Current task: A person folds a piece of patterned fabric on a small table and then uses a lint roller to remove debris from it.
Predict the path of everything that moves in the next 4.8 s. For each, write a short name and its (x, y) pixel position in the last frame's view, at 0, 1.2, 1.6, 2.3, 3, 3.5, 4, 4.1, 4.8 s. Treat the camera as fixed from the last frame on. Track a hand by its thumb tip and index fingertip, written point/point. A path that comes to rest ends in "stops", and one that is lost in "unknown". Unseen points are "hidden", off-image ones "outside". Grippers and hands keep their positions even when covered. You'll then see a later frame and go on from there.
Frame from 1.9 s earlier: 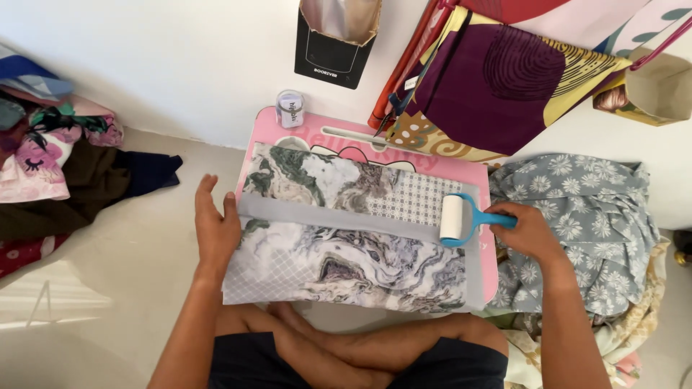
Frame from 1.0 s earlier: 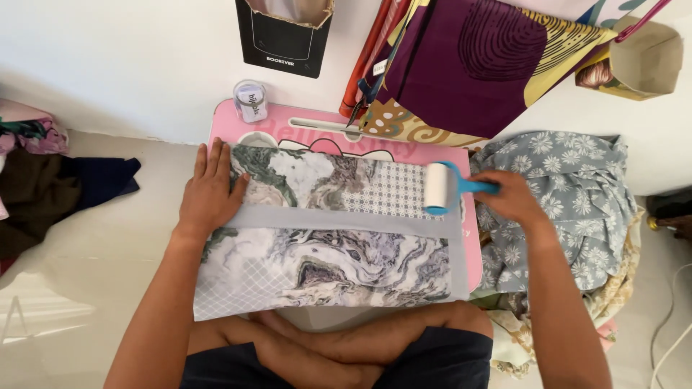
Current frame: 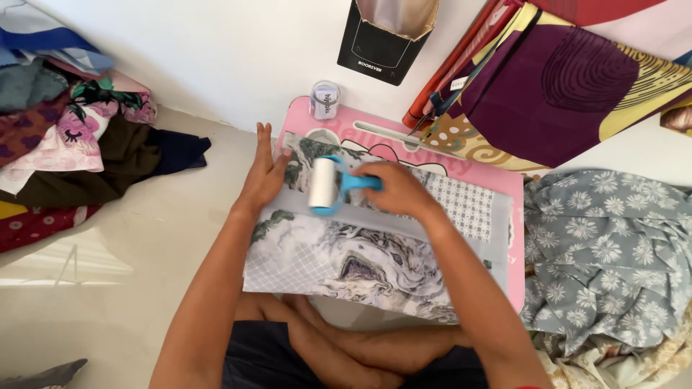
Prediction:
blue lint roller: (333, 184) (384, 175) (507, 216) (309, 182) (428, 197) (370, 173) (501, 219) (465, 210) (443, 219)
left hand: (285, 150)/(268, 123) (279, 160)/(279, 138) (280, 152)/(280, 139) (279, 147)/(280, 140) (286, 165)/(270, 147) (280, 179)/(274, 160) (274, 173)/(273, 158) (273, 175)/(272, 158) (272, 175)/(268, 155)
right hand: (365, 195)/(356, 177) (412, 183)/(406, 168) (534, 233)/(531, 215) (337, 195)/(329, 177) (458, 211)/(453, 195) (396, 182)/(390, 166) (528, 237)/(526, 220) (492, 226)/(490, 210) (468, 231)/(464, 216)

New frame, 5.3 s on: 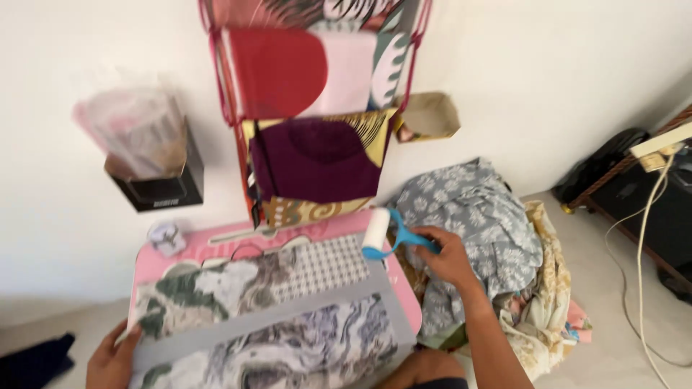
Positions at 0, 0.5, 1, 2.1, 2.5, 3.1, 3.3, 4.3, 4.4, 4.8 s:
marble-patterned gray fabric: (270, 327) (273, 312) (280, 334) (294, 333) (293, 340) (287, 306) (283, 308) (289, 300) stops
blue lint roller: (389, 234) (437, 124) (441, 135) stops
left hand: (134, 333)/(129, 324) (141, 315)/(133, 309) outside outside outside (162, 336)/(153, 334) (153, 318)/(145, 320) (158, 299)/(155, 308) (159, 299)/(156, 310) (165, 328)/(139, 326)
right hand: (417, 252)/(414, 233) (446, 149)/(455, 134) (453, 246)/(464, 237) (434, 346)/(435, 326) (444, 327)/(443, 314) (378, 263)/(385, 252) (379, 247)/(387, 242) (376, 238)/(381, 242) (376, 238)/(382, 242) (378, 253)/(393, 233)

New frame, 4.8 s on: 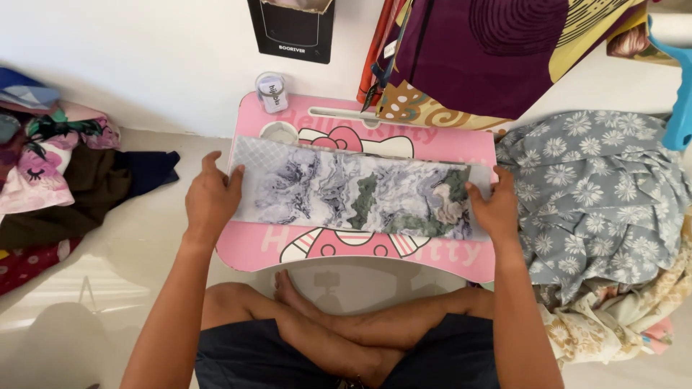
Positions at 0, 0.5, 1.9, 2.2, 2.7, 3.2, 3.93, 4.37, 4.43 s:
marble-patterned gray fabric: (360, 189) (358, 190) (352, 193) (352, 193) (353, 189) (351, 186) (356, 204) (353, 210) (353, 210)
left hand: (240, 170)/(217, 159) (236, 195)/(220, 187) (333, 250)/(322, 211) (344, 256)/(332, 215) (345, 223)/(341, 196) (345, 198)/(336, 172) (295, 193)/(271, 162) (309, 206)/(286, 170) (313, 210)/(293, 174)
right hand: (468, 183)/(497, 168) (480, 203)/(493, 183) (395, 240)/(407, 207) (360, 252)/(364, 217) (354, 214)/(352, 186) (372, 193)/(372, 164) (425, 201)/(433, 168) (413, 209)/(422, 172) (411, 211)/(417, 175)

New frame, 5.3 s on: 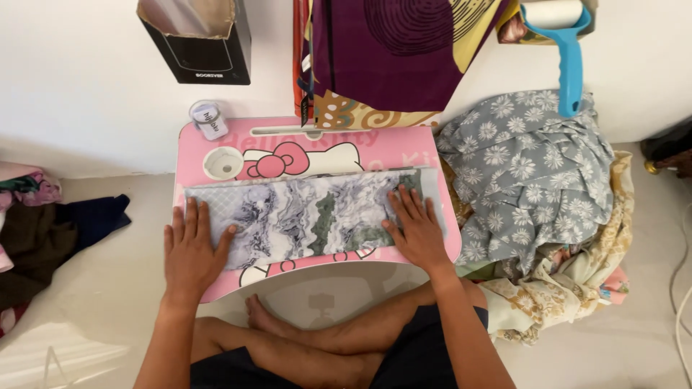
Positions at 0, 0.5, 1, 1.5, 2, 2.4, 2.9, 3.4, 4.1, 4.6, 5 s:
blue lint roller: (560, 30) (560, 30) (526, 57) (438, 223) (394, 176) (391, 209) (279, 203) (364, 216) (287, 229) (249, 206) (303, 176)
right hand: (383, 224)/(390, 193) (426, 215)/(432, 195) (530, 90)/(545, 77) (455, 257)/(465, 237) (408, 195)/(413, 181) (425, 210)/(417, 198) (313, 205)/(301, 191) (402, 219)/(391, 206) (327, 228)/(314, 213) (288, 212)/(281, 196) (338, 194)/(335, 175)

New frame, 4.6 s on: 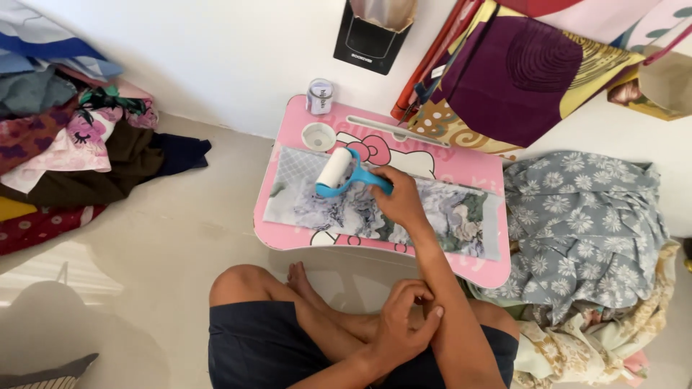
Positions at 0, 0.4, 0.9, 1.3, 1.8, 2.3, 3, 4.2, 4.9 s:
blue lint roller: (345, 173) (398, 162) (417, 192) (348, 175) (376, 194) (501, 202) (473, 192) (462, 214) (475, 214)
left hand: (438, 311)/(431, 297) (475, 330)/(468, 289) (401, 287)/(402, 285) (300, 196)/(286, 174) (295, 197)/(286, 174) (294, 196)/(285, 173) stops
right hand: (374, 189)/(372, 173) (421, 188)/(425, 170) (443, 219)/(444, 201) (360, 198)/(364, 187) (406, 199)/(398, 185) (531, 217)/(530, 201) (477, 212)/(480, 200) (494, 224)/(485, 210) (503, 224)/(500, 207)

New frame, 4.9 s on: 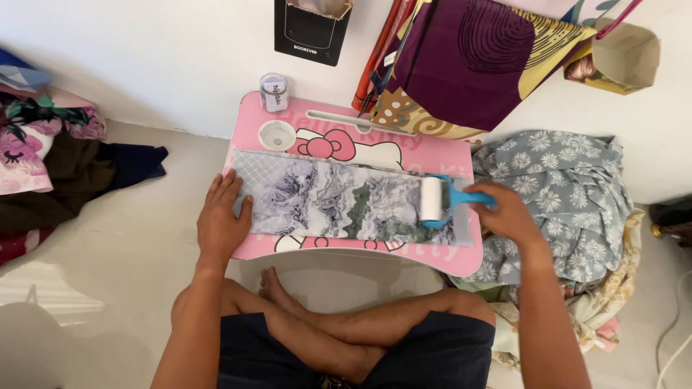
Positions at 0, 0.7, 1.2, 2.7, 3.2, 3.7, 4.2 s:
blue lint roller: (442, 200) (327, 218) (465, 232) (390, 205) (375, 195) (342, 162) (308, 156)
right hand: (470, 207)/(466, 191) (356, 220)/(346, 207) (479, 258)/(480, 242) (398, 231)/(400, 212) (382, 222)/(385, 203) (351, 183)/(352, 168) (319, 179)/(319, 164)

